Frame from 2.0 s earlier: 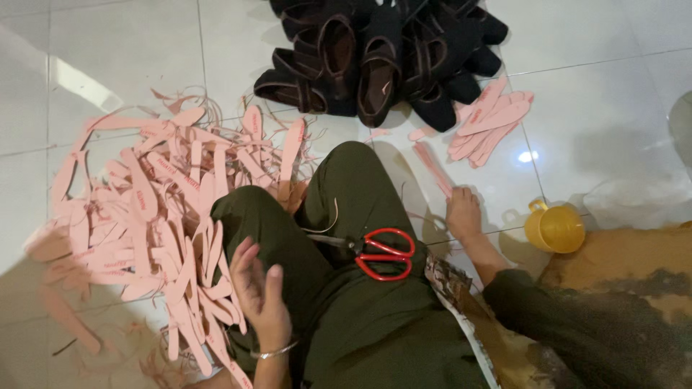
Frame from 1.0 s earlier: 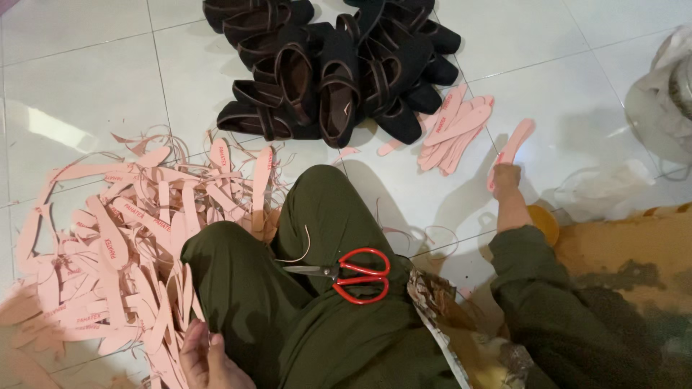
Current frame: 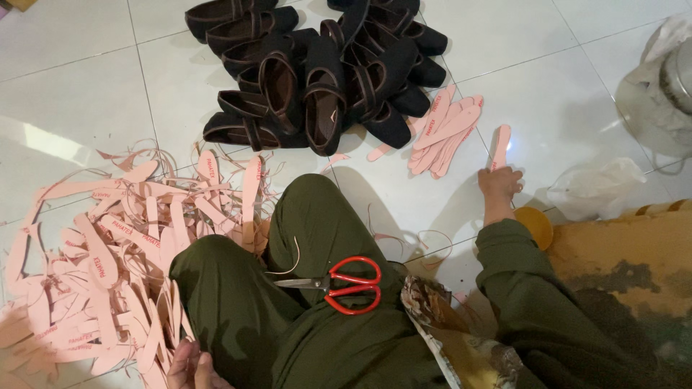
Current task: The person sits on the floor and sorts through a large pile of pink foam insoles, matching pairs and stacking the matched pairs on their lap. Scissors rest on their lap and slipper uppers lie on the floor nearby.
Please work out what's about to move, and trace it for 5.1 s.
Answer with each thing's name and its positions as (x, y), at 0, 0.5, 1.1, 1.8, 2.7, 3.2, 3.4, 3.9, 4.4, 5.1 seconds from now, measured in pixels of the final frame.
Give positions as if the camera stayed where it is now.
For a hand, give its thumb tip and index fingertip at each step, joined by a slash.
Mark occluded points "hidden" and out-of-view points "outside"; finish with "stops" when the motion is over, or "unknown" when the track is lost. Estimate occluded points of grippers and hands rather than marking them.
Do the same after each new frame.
small stack of pink insoles: (498, 158) (500, 161) (509, 169) (509, 173) (507, 179) stops
large bunch of pink insoles: (444, 133) (444, 133) (444, 133) (444, 133) (453, 123) (437, 124) (368, 157) (368, 160) (374, 86) (340, 199)
pink foam insole: hidden hidden hidden hidden hidden hidden hidden hidden (401, 187) (327, 227)
left hand: (202, 357)/(187, 349) (200, 358)/(183, 349) (200, 358)/(183, 348) (208, 354)/(192, 346) (223, 350)/(205, 341) (230, 341)/(214, 333) (234, 336)/(217, 328) (248, 320)/(232, 313) (291, 289)/(274, 277) (327, 232)/(317, 214)
right hand: (482, 167)/(506, 172) (482, 167)/(505, 169) (486, 167)/(509, 172) (484, 171)/(535, 169) (429, 146)/(480, 128) (424, 156)/(434, 142) (393, 169)/(393, 154) (395, 177)/(392, 160) (399, 142)/(392, 128) (373, 222)/(361, 194)

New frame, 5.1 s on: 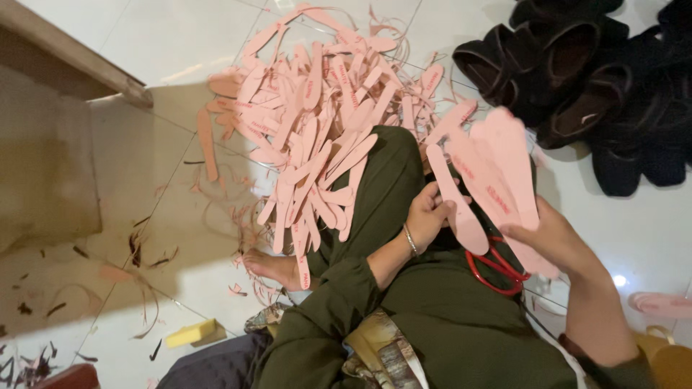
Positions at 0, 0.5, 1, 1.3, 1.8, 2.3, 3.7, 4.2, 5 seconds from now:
large bunch of pink insoles: (501, 189) (500, 209) (496, 212) (498, 211) (472, 213) (469, 209) (493, 210) stops
pink foam insole: (455, 200) (452, 198) (449, 199) (444, 196) (420, 195) stops
left hand: (452, 204)/(456, 184) (443, 199)/(454, 180) (437, 202)/(450, 179) (439, 203)/(443, 185) (399, 202)/(403, 187) (394, 201)/(398, 182) (396, 206)/(393, 179) (399, 206)/(397, 178) (406, 207)/(404, 178)
right hand: (504, 230)/(512, 200) (508, 251)/(516, 216) (503, 254)/(515, 217) (506, 255)/(511, 220) (475, 262)/(481, 222) (452, 259)/(471, 219) (650, 293)/(651, 314) outside/(675, 245) outside/(678, 242)

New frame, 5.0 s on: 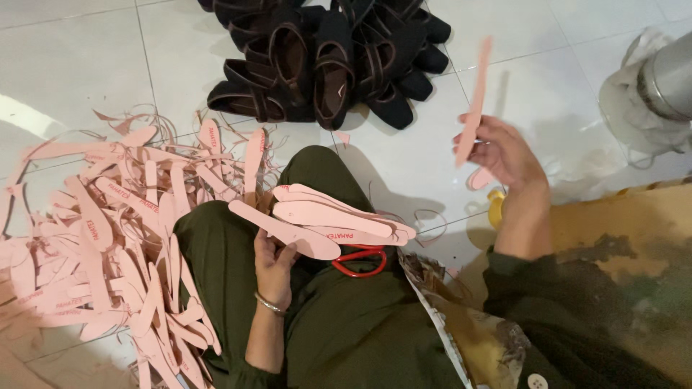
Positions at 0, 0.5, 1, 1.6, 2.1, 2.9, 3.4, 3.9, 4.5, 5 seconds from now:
pink foam insole: (284, 230) (290, 230) (302, 223) (275, 240) stops
pink foam insole: (21, 374) (21, 374) (21, 374) (21, 374) (38, 356) (43, 371) (87, 333) (121, 335) (89, 365) (89, 365)
pink foam insole: hidden hidden hidden hidden hidden hidden hidden hidden (154, 309) (192, 265)
pink foam insole: hidden hidden hidden hidden hidden hidden hidden hidden (94, 270) (113, 213)
left hand: (291, 245)/(272, 222) (303, 246)/(280, 223) (328, 230)/(313, 209) (141, 294)/(123, 290) (129, 324)/(117, 330) (133, 322)/(106, 328) (170, 316)/(146, 329) (213, 307)/(190, 315) (162, 318)/(150, 318) (205, 276)/(194, 273)
right hand: (485, 131)/(468, 125) (485, 160)/(499, 161) (486, 184)/(484, 133) (370, 230)/(342, 203) (380, 218)/(353, 192) (377, 216)/(353, 189) (374, 214)/(350, 186) (367, 217)/(343, 191) (364, 218)/(339, 190) (353, 214)/(339, 195)

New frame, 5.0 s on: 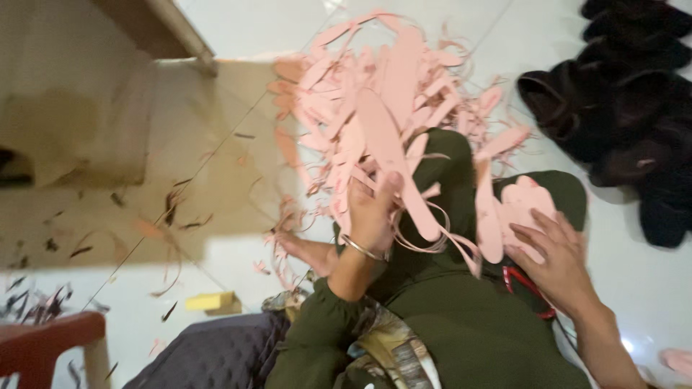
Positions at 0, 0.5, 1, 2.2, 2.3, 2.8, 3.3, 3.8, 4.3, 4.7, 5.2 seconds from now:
pink foam insole: (395, 162) (483, 226) (480, 230) (529, 232) (541, 232) (571, 244) (658, 256) (643, 242) (542, 237) (544, 238) (561, 236)
pink foam insole: (400, 86) (529, 162) (520, 160) (510, 213) (513, 219) (553, 235) (325, 131) (306, 176) (313, 173) stops
pink foam insole: hidden hidden hidden hidden hidden hidden hidden hidden (355, 120) (440, 198) (435, 194)
left hand: (395, 177)/(387, 168) (481, 237)/(470, 225) (478, 246)/(469, 230) (490, 265)/(484, 247) (493, 266)/(486, 250) (490, 270)/(494, 253) (320, 184)/(311, 173) (342, 184)/(329, 175) (348, 165)/(357, 163) (414, 214)/(418, 215) (407, 213)/(407, 210)
right hand: (510, 253)/(514, 229) (483, 268)/(492, 258) (488, 272)/(495, 254) (502, 268)/(503, 254) (505, 269)/(505, 255) (547, 287)/(533, 270) (595, 280)/(588, 274) (577, 270)/(575, 261) (533, 274)/(555, 272) (530, 278)/(555, 274) (543, 273)/(560, 274)

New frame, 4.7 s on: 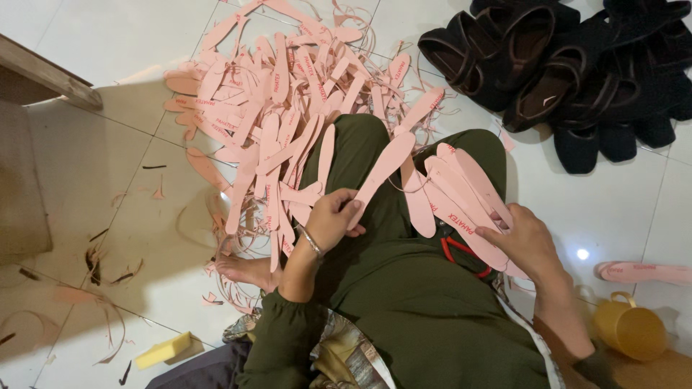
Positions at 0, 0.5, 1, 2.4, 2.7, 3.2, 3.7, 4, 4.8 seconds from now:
pink foam insole: (483, 189) (498, 183) (496, 179) (432, 205) (442, 191) (433, 198) (464, 183) (427, 202) (382, 211)
pink foam insole: (381, 176) (375, 174) (357, 182) stops
pink foam insole: hidden hidden (449, 196) (417, 217) (420, 212) (426, 219) (422, 207) (426, 210) (385, 216)
left hand: (358, 200)/(364, 199) (351, 201)/(351, 197) (383, 198)/(377, 181) (413, 200)/(422, 198) (410, 201)/(421, 196) (407, 201)/(420, 201) (407, 201)/(422, 198) (415, 204)/(425, 198) (385, 190)/(393, 186)
right hand: (479, 230)/(501, 220) (490, 222)/(505, 219) (477, 225)/(480, 219) (445, 239)/(450, 220) (464, 225)/(463, 205) (445, 237)/(457, 210) (482, 218)/(472, 209) (452, 230)/(452, 203) (454, 225)/(466, 202)

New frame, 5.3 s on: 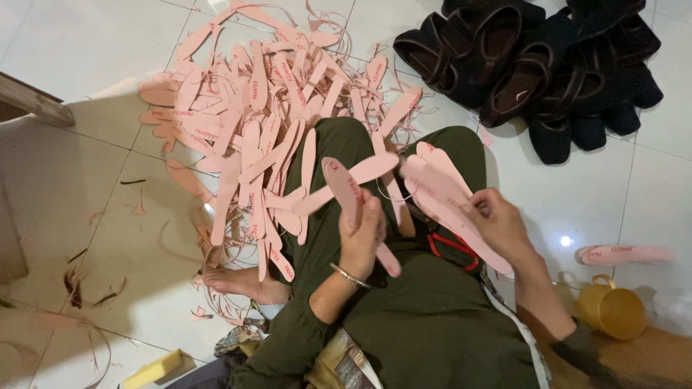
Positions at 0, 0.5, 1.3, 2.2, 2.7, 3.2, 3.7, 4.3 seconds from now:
pink foam insole: (360, 214) (381, 189) (379, 186) (341, 190) (376, 194) (410, 206) (393, 191) (380, 188)
pink foam insole: (362, 218) (383, 192) (381, 189) (343, 194) (375, 198) (406, 209) (391, 196) (377, 191)
pink foam insole: hidden hidden hidden (423, 182) (454, 219) (427, 213) (420, 214) (399, 176)
left hand: (374, 201)/(373, 203) (406, 206)/(406, 197) (409, 209)/(407, 196) (371, 185)/(370, 188) (354, 170)/(399, 175) (407, 182)/(438, 198) (376, 170)/(419, 180) (361, 177)/(399, 163)
right hand: (463, 209)/(472, 204) (445, 225)/(452, 207) (464, 207)/(469, 203) (480, 211)/(489, 187) (509, 171)/(505, 149) (455, 161)/(449, 137) (470, 182)/(464, 160) (430, 230)/(431, 247)

